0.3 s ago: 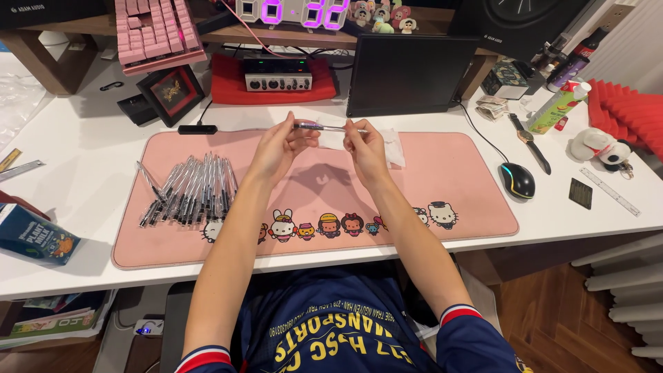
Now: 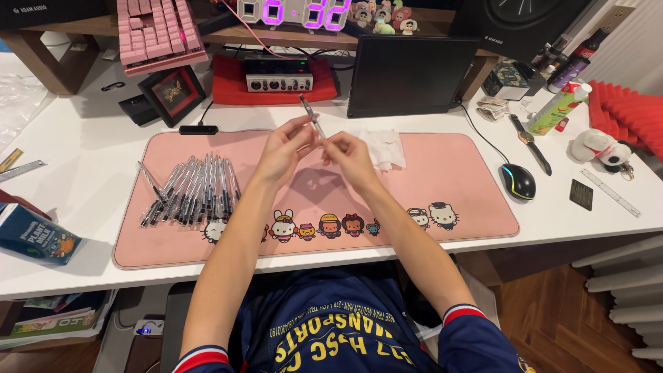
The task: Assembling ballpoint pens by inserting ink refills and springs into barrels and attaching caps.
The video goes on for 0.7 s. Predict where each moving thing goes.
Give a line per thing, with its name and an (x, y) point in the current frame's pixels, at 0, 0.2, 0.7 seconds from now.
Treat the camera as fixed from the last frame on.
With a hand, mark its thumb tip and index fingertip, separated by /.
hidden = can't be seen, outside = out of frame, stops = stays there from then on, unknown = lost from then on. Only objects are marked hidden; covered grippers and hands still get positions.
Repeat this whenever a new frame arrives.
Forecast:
clear ballpoint pen with black grip: (314, 120) (309, 125) (229, 157)
left hand: (311, 127)/(313, 116) (314, 122)/(319, 124) (251, 178)/(236, 152)
right hand: (321, 142)/(321, 145) (313, 148)/(313, 148) (341, 161)/(348, 133)

